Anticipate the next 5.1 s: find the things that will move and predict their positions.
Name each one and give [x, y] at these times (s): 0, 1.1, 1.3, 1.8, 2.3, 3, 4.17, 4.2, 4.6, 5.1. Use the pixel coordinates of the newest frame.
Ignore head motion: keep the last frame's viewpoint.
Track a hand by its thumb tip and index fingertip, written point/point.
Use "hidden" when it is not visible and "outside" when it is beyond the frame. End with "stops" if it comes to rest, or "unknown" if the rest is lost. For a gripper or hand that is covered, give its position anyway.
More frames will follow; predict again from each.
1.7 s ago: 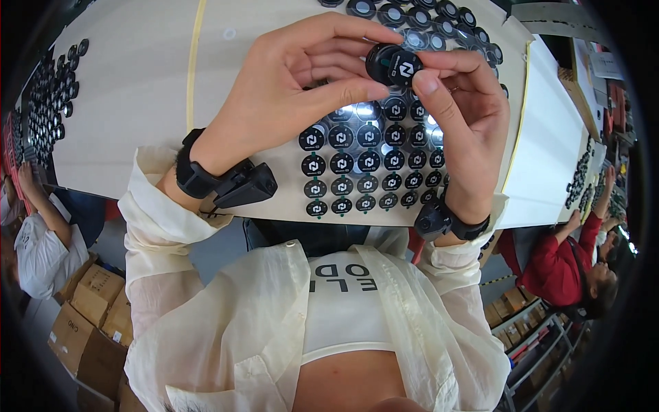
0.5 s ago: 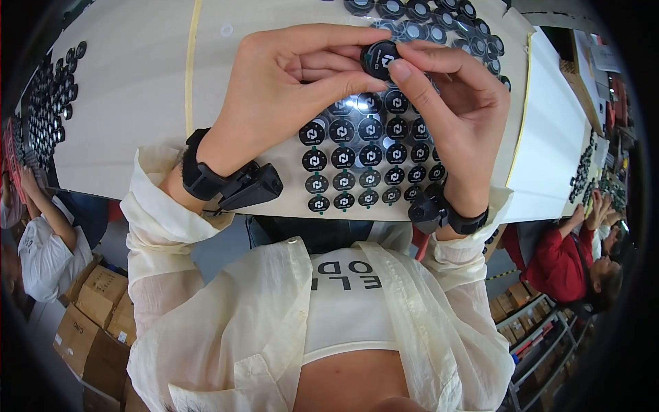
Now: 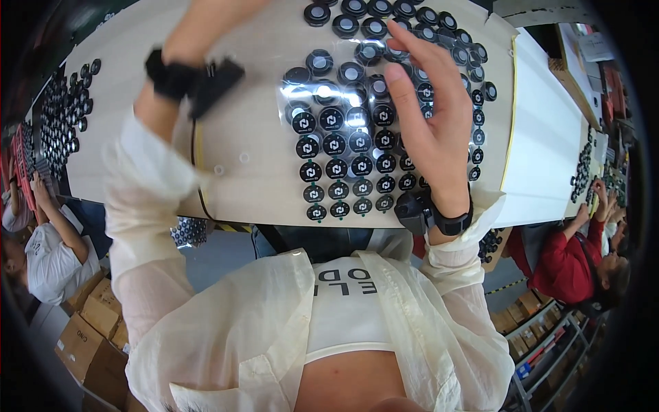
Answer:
black round plastic puck: hidden hidden hidden hidden [373, 43] [368, 72] [367, 76] [366, 75] hidden hidden
round black logo sticker: hidden [396, 82] [399, 82] [396, 76] [422, 73] [387, 76] [372, 75] [371, 75] hidden hidden
left hand: outside outside [365, 41]/[380, 26] [349, 63]/[401, 46] [356, 61]/[391, 21] [356, 99]/[375, 49] [350, 92]/[374, 50] [350, 91]/[372, 48] [333, 2]/outside outside
right hand: [390, 73]/[387, 41] [401, 78]/[404, 65] [403, 78]/[404, 65] [413, 98]/[415, 83] [432, 81]/[438, 66] [401, 85]/[404, 61] [384, 85]/[383, 64] [383, 84]/[381, 64] [380, 69]/[376, 38] [435, 53]/[432, 29]

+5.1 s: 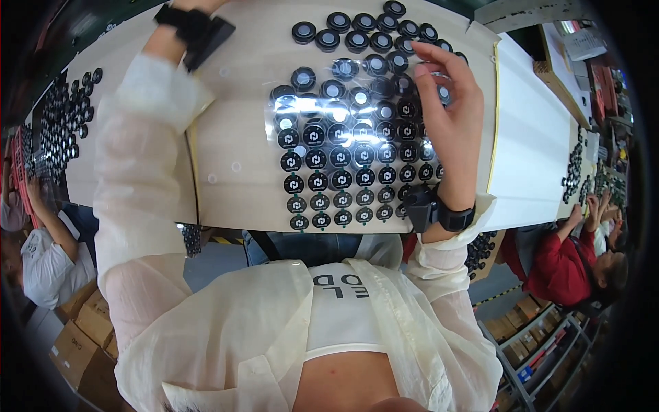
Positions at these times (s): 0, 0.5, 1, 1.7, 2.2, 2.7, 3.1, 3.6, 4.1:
black round plastic puck: hidden [313, 32] [336, 39] [371, 52] [352, 95] [348, 92] [347, 89] [354, 94] [351, 93]
round black logo sticker: [406, 108] [405, 109] [404, 108] [449, 108] [393, 111] [366, 99] [352, 95] stops
left hand: outside [326, 46]/[330, 24] [362, 88]/[396, 64] [359, 76]/[389, 45] [339, 120]/[361, 74] [342, 119]/[353, 64] [343, 113]/[350, 65] [344, 116]/[356, 71] [344, 116]/[355, 73]
right hand: [420, 71]/[417, 48] [416, 107]/[414, 91] [411, 100]/[411, 89] [467, 109]/[473, 101] [404, 112]/[405, 96] [385, 104]/[386, 80] [375, 101]/[372, 81] stops

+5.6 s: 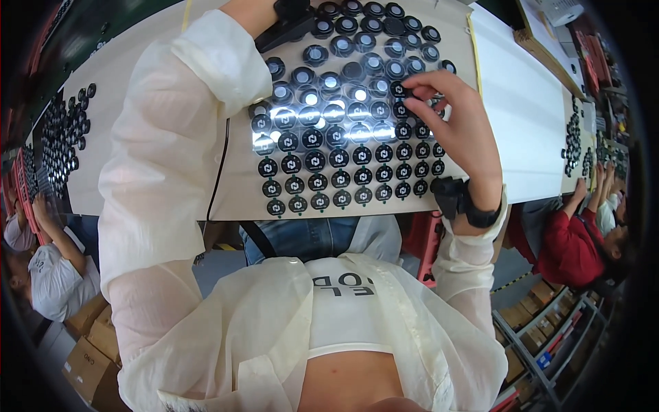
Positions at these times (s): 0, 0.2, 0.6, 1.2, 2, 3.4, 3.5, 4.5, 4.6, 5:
clear sheet of round black stickers: [343, 129] [343, 129] [345, 121] [334, 121] [317, 122] stops
black round plastic puck: hidden hidden hidden hidden [319, 60] [335, 81] stops
round black logo sticker: [399, 90] [402, 89] [395, 77] [391, 78] [348, 57] [337, 80] stops
left hand: outside outside [351, 68]/[380, 50] [339, 80]/[373, 49] [301, 55]/[328, 44] [325, 105]/[333, 59] stops
right hand: [414, 101]/[412, 78] [408, 94]/[407, 73] [397, 89]/[398, 73] [398, 83]/[402, 73] [355, 71]/[363, 56] [352, 82]/[350, 63] [352, 81]/[350, 64] stops

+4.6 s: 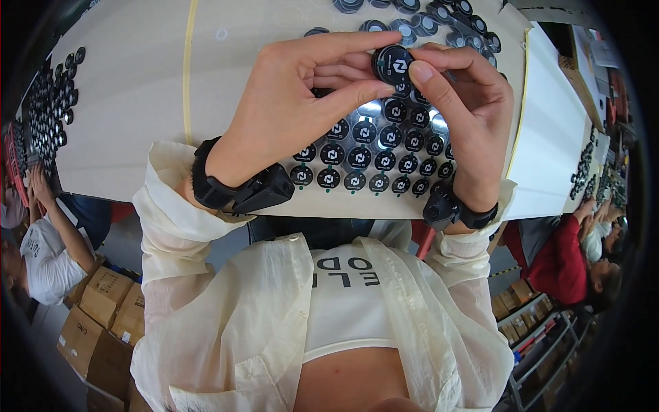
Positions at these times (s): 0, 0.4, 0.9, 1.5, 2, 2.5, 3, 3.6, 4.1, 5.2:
black round plastic puck: [391, 64] [389, 68] [384, 9] hidden hidden hidden hidden hidden hidden hidden
round black logo sticker: [397, 66] [394, 68] [392, 10] hidden hidden hidden hidden hidden hidden hidden
black round plastic puck: hidden hidden hidden hidden hidden hidden [403, 79] [372, 60] [377, 64] hidden
round black logo sticker: hidden hidden hidden [456, 84] [431, 89] [431, 112] [451, 94] [390, 67] [384, 66] hidden
left hand: [374, 89]/[391, 38] [371, 88]/[390, 42] [368, 28]/outside outside [410, 20]/[422, 4] [401, 55]/[435, 49] [383, 102]/[419, 55] [355, 82]/[368, 32] [354, 87]/[368, 35] outside
right hand: [417, 72]/[415, 51] [408, 70]/[410, 54] [406, 62]/[408, 30] [465, 99]/[468, 80] [436, 89]/[439, 78] [446, 101]/[451, 94] [455, 99]/[465, 81] [401, 74]/[410, 49] [401, 78]/[407, 58] [450, 89]/[452, 57]

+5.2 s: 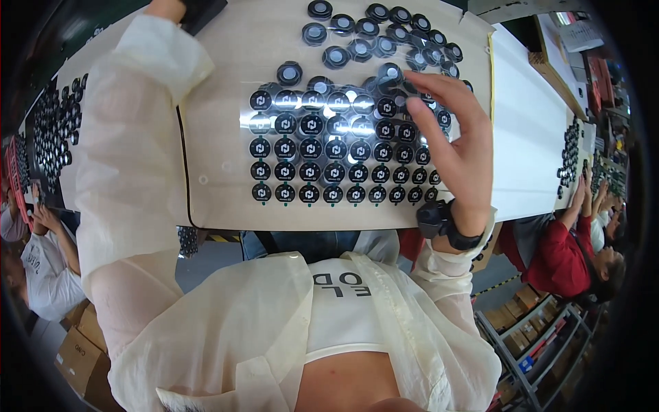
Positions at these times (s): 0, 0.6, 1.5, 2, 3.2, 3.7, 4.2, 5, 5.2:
black round plastic puck: hidden hidden hidden [366, 56] [355, 85] [353, 87] [340, 16] hidden hidden
round black logo sticker: [386, 107] [390, 109] [388, 88] [413, 99] [354, 83] [352, 85] [344, 15] hidden hidden
left hand: outside [383, 53]/[386, 20] [361, 81]/[386, 66] [352, 72]/[390, 48] [336, 108]/[352, 55] [338, 107]/[354, 64] [319, 33]/outside [381, 6]/outside outside
right hand: [415, 104]/[415, 74] [400, 107]/[399, 91] [405, 95]/[405, 93] [427, 108]/[436, 103] [376, 89]/[381, 70] [372, 88]/[376, 73] [365, 74]/[363, 48] [420, 110]/[417, 88] [433, 101]/[431, 80]

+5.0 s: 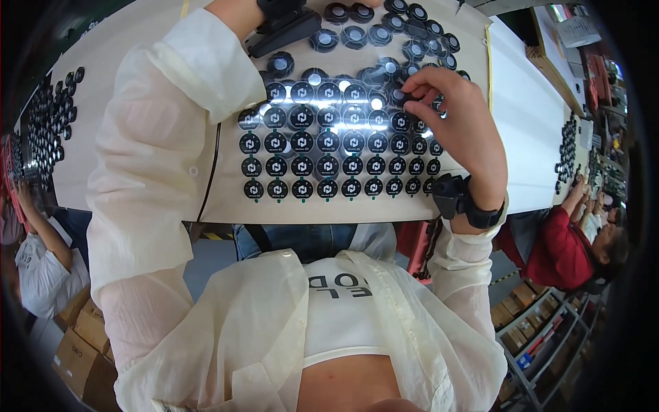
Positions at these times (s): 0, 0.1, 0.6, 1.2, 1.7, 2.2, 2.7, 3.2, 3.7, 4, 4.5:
black round plastic puck: hidden hidden hidden hidden [372, 66] [373, 67] [375, 72] [356, 46] hidden hidden hidden
round black logo sticker: hidden [421, 83] [422, 80] [445, 77] [401, 78] [385, 67] [381, 72] [364, 46] hidden hidden hidden
left hand: [377, 5]/outside outside [378, 72]/[408, 54] [378, 67]/[404, 48] [358, 86]/[378, 36] [350, 90]/[372, 44] [350, 91]/[371, 51] [345, 66]/[360, 26] outside outside [410, 39]/[419, 29]
right hand: [416, 105]/[413, 84] [429, 96]/[426, 76] [426, 77]/[428, 68] [453, 87]/[461, 80] [411, 86]/[420, 64] [398, 75]/[402, 57] [394, 80]/[395, 61] [380, 74]/[379, 43] [458, 75]/[458, 42] [459, 91]/[457, 70] [443, 95]/[441, 77]

